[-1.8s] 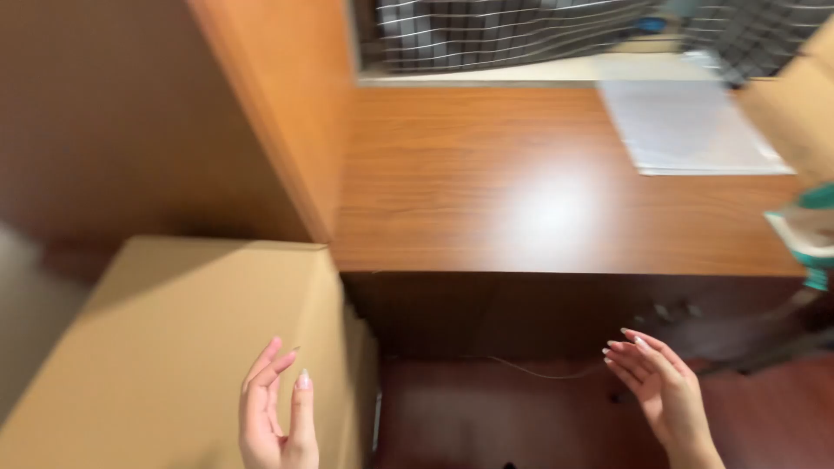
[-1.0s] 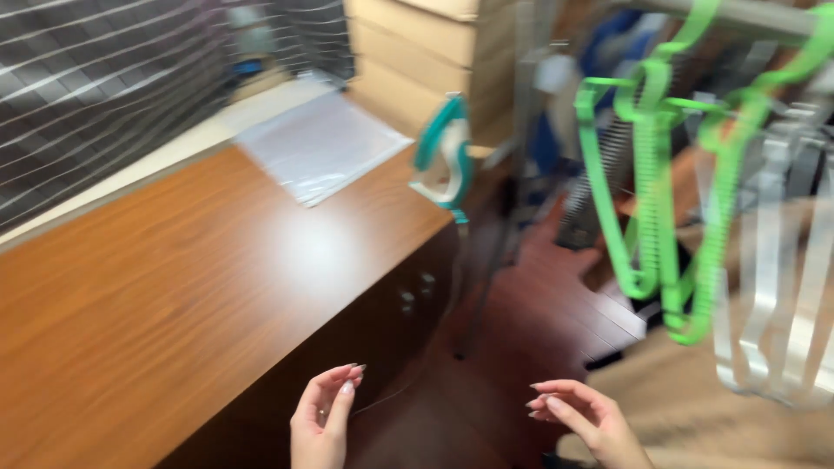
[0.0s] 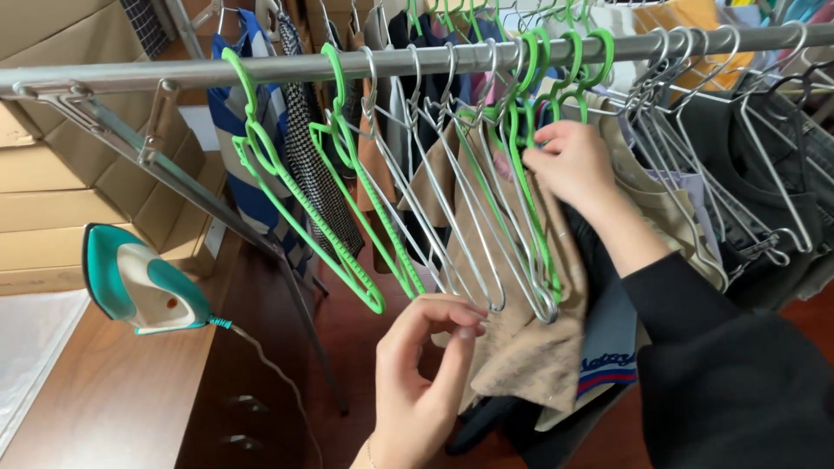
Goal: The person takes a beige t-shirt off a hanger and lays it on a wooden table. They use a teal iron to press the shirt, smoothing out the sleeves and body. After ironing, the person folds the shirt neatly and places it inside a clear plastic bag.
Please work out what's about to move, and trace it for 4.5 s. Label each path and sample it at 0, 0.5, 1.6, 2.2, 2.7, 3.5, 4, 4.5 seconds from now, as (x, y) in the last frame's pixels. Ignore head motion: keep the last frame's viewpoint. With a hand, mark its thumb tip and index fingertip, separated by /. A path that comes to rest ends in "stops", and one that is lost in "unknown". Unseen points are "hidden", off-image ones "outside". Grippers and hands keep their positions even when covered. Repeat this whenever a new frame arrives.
beige patterned t-shirt: (519, 293) (584, 399) (516, 351) (522, 347) (491, 367) (436, 385) (437, 404) outside
green plastic hanger: (530, 189) (564, 241) (567, 310) (582, 314) (714, 267) (581, 168) hidden hidden
left hand: (466, 321)/(475, 329) (621, 326)/(608, 305) (661, 435)/(616, 448) (606, 418)/outside (528, 396)/(509, 404) (434, 332)/(437, 344) (405, 359)/(401, 383) outside
right hand: (528, 153)/(534, 140) (560, 238)/(549, 217) (547, 253)/(541, 261) (557, 220)/(571, 239) (599, 204)/(599, 218) (585, 165)/(582, 119) (441, 404)/(439, 368) (371, 438)/(354, 446)

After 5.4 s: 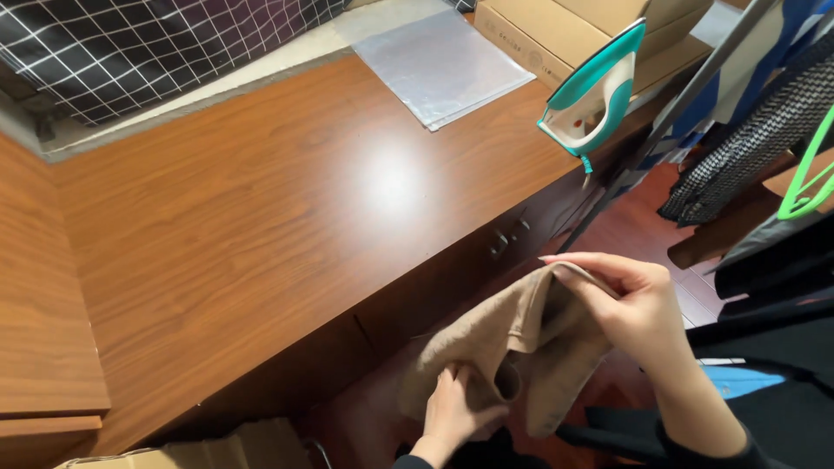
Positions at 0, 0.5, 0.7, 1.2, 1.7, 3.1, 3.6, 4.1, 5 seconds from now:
beige patterned t-shirt: (515, 345) (526, 338) (506, 343) (472, 344) (451, 317) (334, 122) (331, 112) (343, 152) (357, 155)
left hand: (511, 412)/(475, 378) (422, 372)/(427, 357) (336, 333)/(334, 328) (286, 393)/(302, 364) (193, 391)/(208, 369) (196, 111)/(187, 133) (173, 156)/(162, 172) (152, 159)/(124, 167) (306, 270)/(281, 253)
right hand: (557, 274)/(549, 263) (592, 270)/(586, 253) (620, 333)/(610, 308) (677, 257)/(657, 226) (680, 230)/(671, 210) (405, 39)/(416, 47) (448, 64)/(452, 66) (447, 43)/(449, 28) (494, 165)/(492, 148)

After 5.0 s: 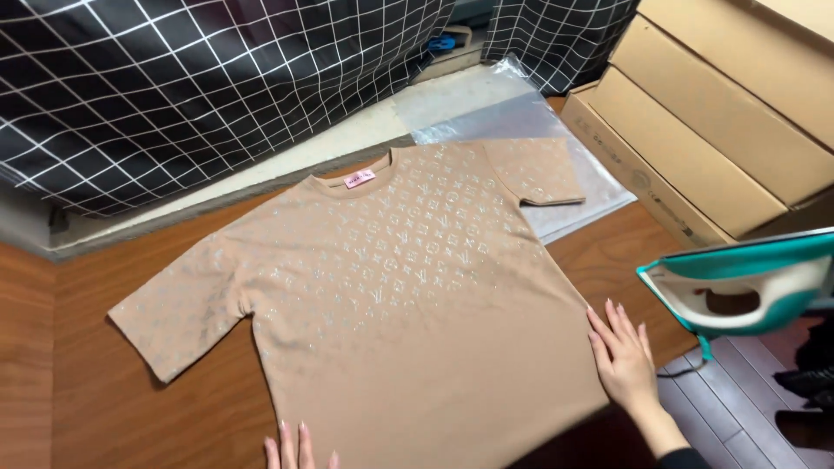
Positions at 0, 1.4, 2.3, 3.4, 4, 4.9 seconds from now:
teal and white iron: (736, 287) (601, 371) (139, 328) (112, 363) (212, 291) (434, 206)
left hand: (331, 454)/(301, 428) (272, 389)/(252, 366) (156, 343)/(117, 312) (123, 351)/(152, 344) (199, 279)/(205, 271) (247, 295)/(223, 273)
right hand: (592, 338)/(589, 311) (612, 406)/(615, 368) (114, 304)/(137, 312) (291, 314)/(297, 284) (195, 294)/(201, 267) (428, 189)/(433, 196)

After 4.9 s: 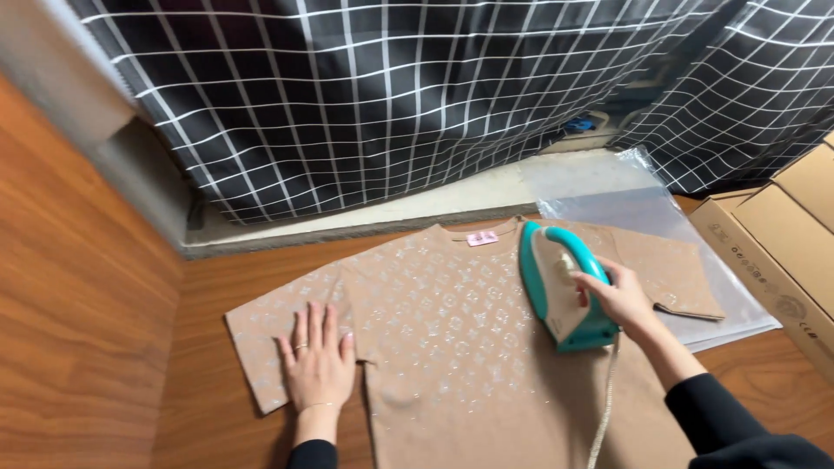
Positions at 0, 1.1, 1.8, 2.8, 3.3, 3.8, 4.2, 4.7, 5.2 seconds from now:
teal and white iron: (567, 287) (639, 284) (468, 314) (395, 339) (419, 441) (414, 458) (637, 415) (680, 410) (692, 409)
left hand: (350, 333)/(330, 303) (675, 256)/(649, 268) (481, 275)/(453, 294) (366, 367)/(350, 339) (371, 405)/(382, 367) (345, 438)/(348, 390) (346, 433)/(352, 387) (348, 421)/(355, 383) (352, 431)/(344, 383)
right hand: (574, 271)/(573, 279) (651, 287)/(638, 287) (652, 285)/(639, 283) (391, 317)/(390, 290) outside/(439, 422) outside/(421, 441) (649, 411)/(644, 377) (688, 408)/(683, 373) (706, 410)/(699, 377)

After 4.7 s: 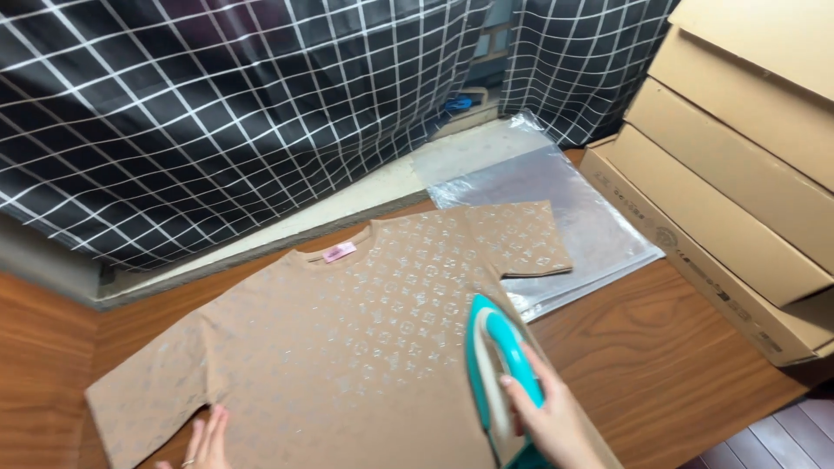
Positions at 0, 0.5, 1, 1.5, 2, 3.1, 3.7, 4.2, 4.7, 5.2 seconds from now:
teal and white iron: (506, 380) (514, 378) (514, 379) (363, 444) outside outside outside outside outside outside
left hand: (218, 451)/(227, 412) (222, 459)/(220, 415) (551, 369)/(564, 386) (380, 430)/(391, 445) outside outside outside outside outside outside
right hand: (505, 378)/(515, 343) (517, 377)/(530, 344) (591, 388)/(578, 371) (565, 401)/(562, 397) (419, 422)/(425, 395) outside (616, 463)/(609, 417) (638, 458)/(622, 436) outside/(607, 458) outside/(595, 448)

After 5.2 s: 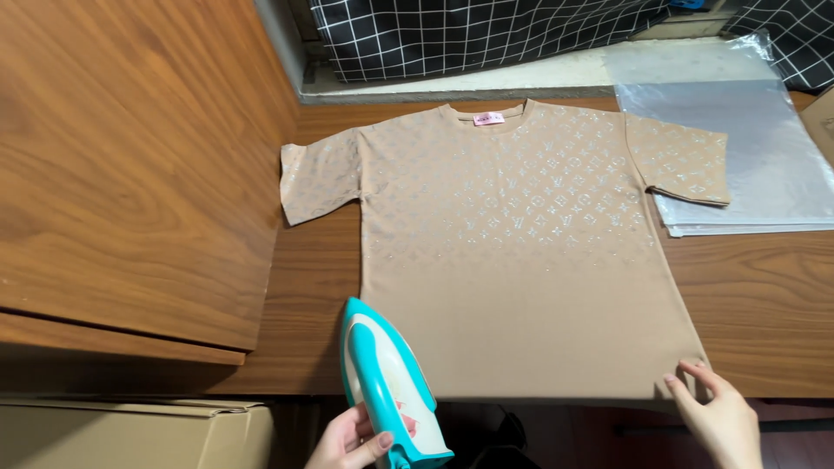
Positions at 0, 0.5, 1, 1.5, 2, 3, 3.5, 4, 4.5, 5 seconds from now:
beige patterned t-shirt: (511, 237) (511, 237) (511, 237) (511, 237) (511, 237) (511, 237) (511, 237) (511, 237) (511, 237) (496, 245)
teal and white iron: (388, 384) (416, 359) (680, 254) (691, 164) (786, 180) (664, 181) (780, 220) (807, 290) (808, 308) (818, 307)
left hand: (394, 436)/(401, 407) (477, 403)/(462, 393) (659, 270)/(660, 277) (573, 232)/(560, 200) (586, 226)/(574, 207) (721, 169)/(691, 170) outside/(813, 267) (783, 359)/(792, 328) (451, 317)/(456, 307) (362, 300)/(347, 292)
right hand: (668, 380)/(678, 368) (585, 366)/(572, 348) (691, 245)/(686, 251) (697, 120)/(703, 146) (790, 138)/(800, 160) (715, 139)/(692, 159) outside/(825, 232) (832, 347)/outside (817, 357)/(831, 348) (644, 304)/(674, 307)

